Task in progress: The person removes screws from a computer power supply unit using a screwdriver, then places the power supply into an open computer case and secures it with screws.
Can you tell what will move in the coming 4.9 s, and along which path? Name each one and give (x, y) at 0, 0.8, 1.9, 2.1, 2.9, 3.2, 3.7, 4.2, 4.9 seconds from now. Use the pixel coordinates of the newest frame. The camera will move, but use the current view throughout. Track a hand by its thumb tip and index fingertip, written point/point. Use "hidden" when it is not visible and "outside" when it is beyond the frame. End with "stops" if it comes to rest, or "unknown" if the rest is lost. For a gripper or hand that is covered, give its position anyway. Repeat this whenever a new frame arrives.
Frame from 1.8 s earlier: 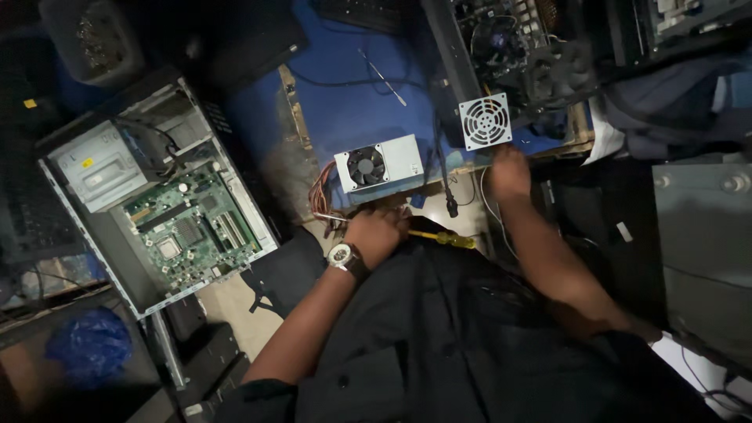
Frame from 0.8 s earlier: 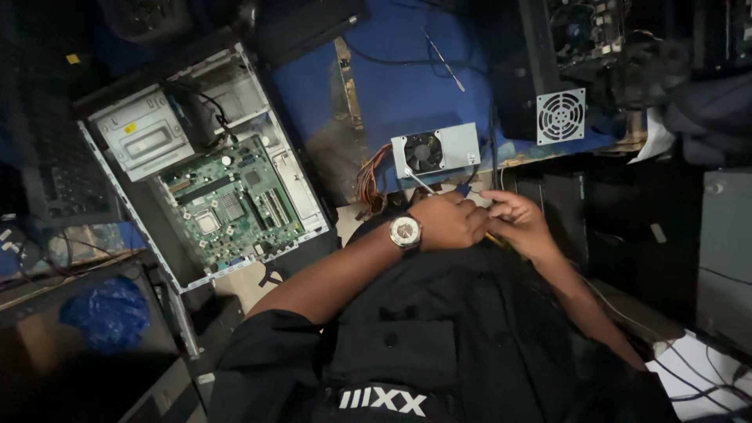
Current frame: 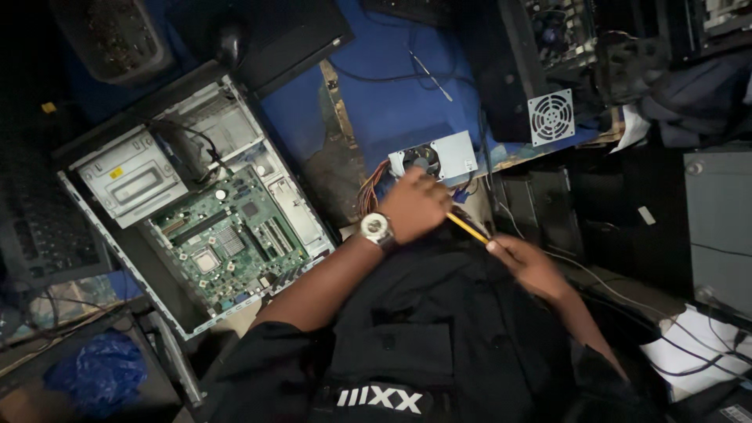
long yellow screwdriver: (469, 229) (485, 232) (486, 236) (488, 239) (539, 222) (619, 208) (687, 173) (654, 166) (640, 169)
left hand: (439, 208)/(441, 203) (403, 175)/(408, 164) (407, 185)/(414, 179) (409, 186)/(416, 179) (428, 159)/(436, 164) (482, 172)/(483, 175) (586, 176)/(592, 163) (564, 172)/(569, 164) (558, 180)/(558, 163)
right hand: (488, 251)/(487, 258) (519, 272)/(508, 253) (518, 280)/(508, 264) (519, 282)/(508, 266) (596, 285)/(599, 272) (666, 259)/(687, 242) (681, 188)/(710, 155) (645, 181)/(663, 145) (626, 185)/(647, 150)

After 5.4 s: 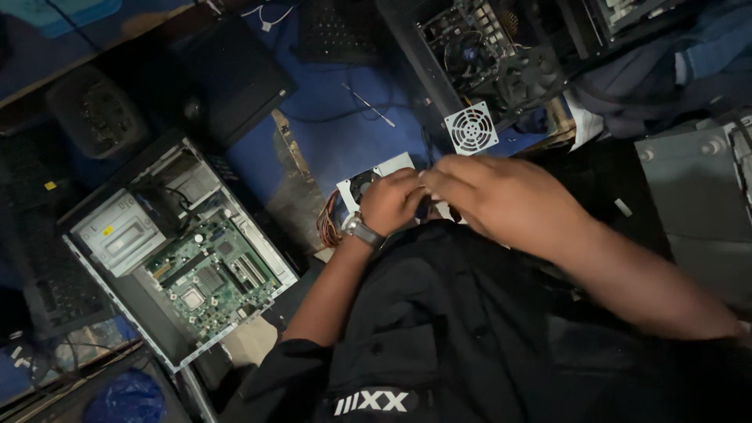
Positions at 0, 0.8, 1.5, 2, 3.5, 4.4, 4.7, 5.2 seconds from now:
silver power supply unit: (374, 181) (374, 181) (374, 181) (382, 185) (382, 186) (386, 186) stops
long yellow screwdriver: (425, 182) (429, 179) (431, 176) (412, 201) (412, 205) (420, 196) stops
left hand: (423, 190)/(427, 181) (425, 200)/(434, 190) (420, 199)/(431, 176) (371, 218)/(364, 173) (354, 205)/(353, 173) (358, 212)/(356, 173) (360, 203)/(359, 168) (363, 213)/(359, 170)
right hand: (454, 202)/(430, 174) (436, 206)/(453, 192) (430, 197)/(467, 188) (455, 208)/(443, 197) (437, 217)/(440, 195) (448, 207)/(464, 197) (436, 202)/(468, 196) (452, 203)/(470, 209)

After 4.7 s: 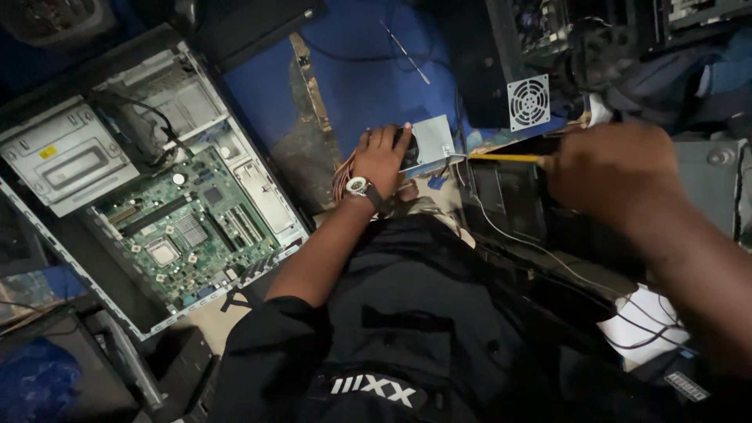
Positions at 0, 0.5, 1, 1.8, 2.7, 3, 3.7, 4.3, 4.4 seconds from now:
left hand: (399, 163)/(410, 123) (402, 175)/(411, 125) (404, 175)/(412, 126) (404, 172)/(413, 126) (406, 177)/(414, 126) stops
right hand: (547, 173)/(582, 171) (566, 176)/(584, 185) (586, 183)/(569, 165) (551, 180)/(591, 197) (553, 176)/(577, 182) (566, 185)/(552, 167) (576, 174)/(573, 164) (570, 172)/(585, 163) (585, 165)/(578, 148)

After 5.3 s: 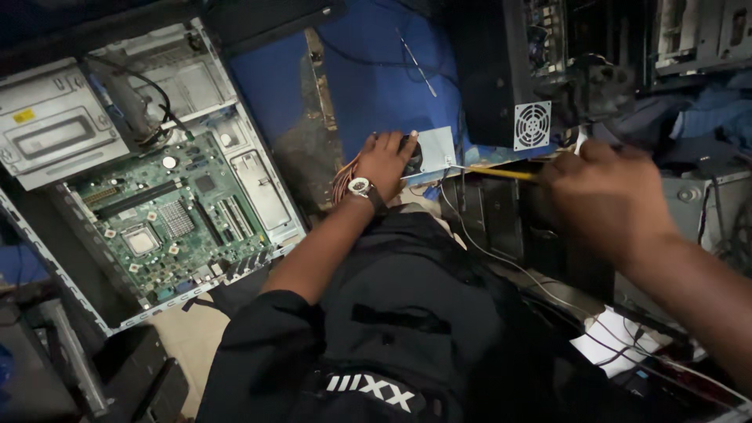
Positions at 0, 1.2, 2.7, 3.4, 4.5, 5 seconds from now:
silver power supply unit: (419, 155) (420, 156) (405, 12) (417, 59) (434, 140) (434, 138)
long yellow screwdriver: (516, 175) (536, 185) (535, 181) (527, 208) (486, 183) (440, 178)
left hand: (403, 180)/(415, 133) (406, 181)/(421, 133) (410, 74)/(363, 16) (411, 94)/(393, 28) (420, 176)/(416, 113) (458, 185)/(463, 183)
right hand: (560, 190)/(555, 177) (563, 203)/(592, 216) (569, 218)/(553, 219) (552, 255)/(541, 250) (525, 221)/(513, 220) (536, 172)/(525, 166)

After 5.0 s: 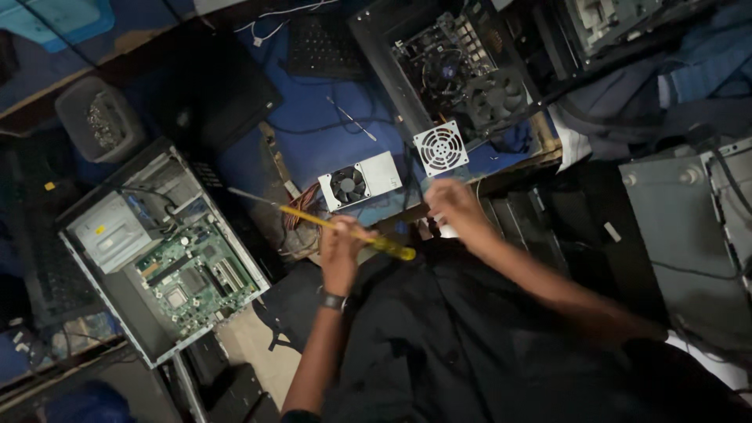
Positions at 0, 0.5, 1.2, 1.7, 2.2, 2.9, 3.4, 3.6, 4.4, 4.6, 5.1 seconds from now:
long yellow screwdriver: (323, 222) (303, 228) (299, 226) (285, 223) (272, 213) (322, 176) (322, 170) (322, 171) (322, 169) (323, 170) (318, 173)
square metal fan grille: (441, 148) (440, 158) (334, 228) (323, 223) (319, 223) (350, 191) (348, 183) stops
left hand: (341, 225)/(353, 222) (326, 239)/(331, 233) (318, 236)/(320, 220) (305, 228)/(306, 217) (298, 221)/(301, 207) (328, 194)/(325, 187) (330, 188)/(326, 186) stops
right hand: (431, 196)/(430, 191) (457, 175)/(460, 175) (357, 220)/(357, 221) (345, 226)/(341, 222) (343, 228)/(339, 224) (363, 205)/(368, 215) (361, 196)/(372, 211) (361, 197)/(371, 211) (361, 192)/(371, 209) (362, 194)/(373, 209) (370, 194)/(382, 212)

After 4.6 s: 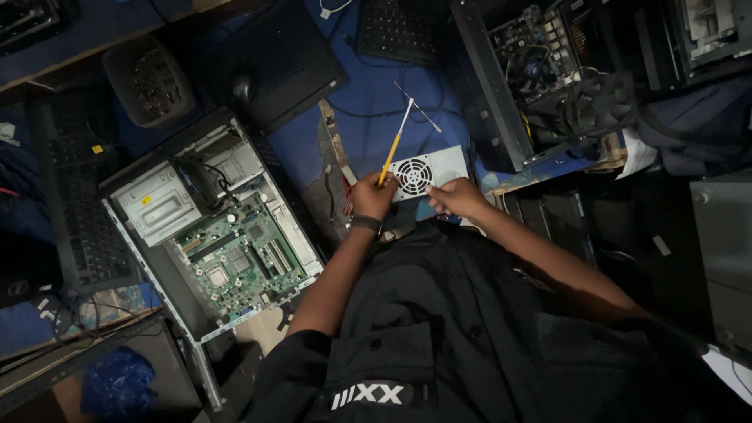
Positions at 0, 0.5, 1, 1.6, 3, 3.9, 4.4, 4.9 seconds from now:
long yellow screwdriver: (389, 161) (384, 164) (449, 182) (606, 261) (570, 250) (515, 245) (522, 250) (518, 232)
left hand: (396, 180)/(390, 176) (393, 180)/(390, 180) (468, 197)/(476, 194) (578, 233)/(576, 226) (517, 190)/(520, 182) (423, 202)/(429, 198) (411, 229)/(418, 221) (407, 211)/(414, 205)
right hand: (427, 189)/(434, 206) (434, 190)/(441, 209) (474, 238)/(468, 232) (589, 303)/(581, 301) (592, 292)/(592, 304) (555, 280)/(567, 265) (595, 284)/(598, 267) (598, 254)/(613, 242)

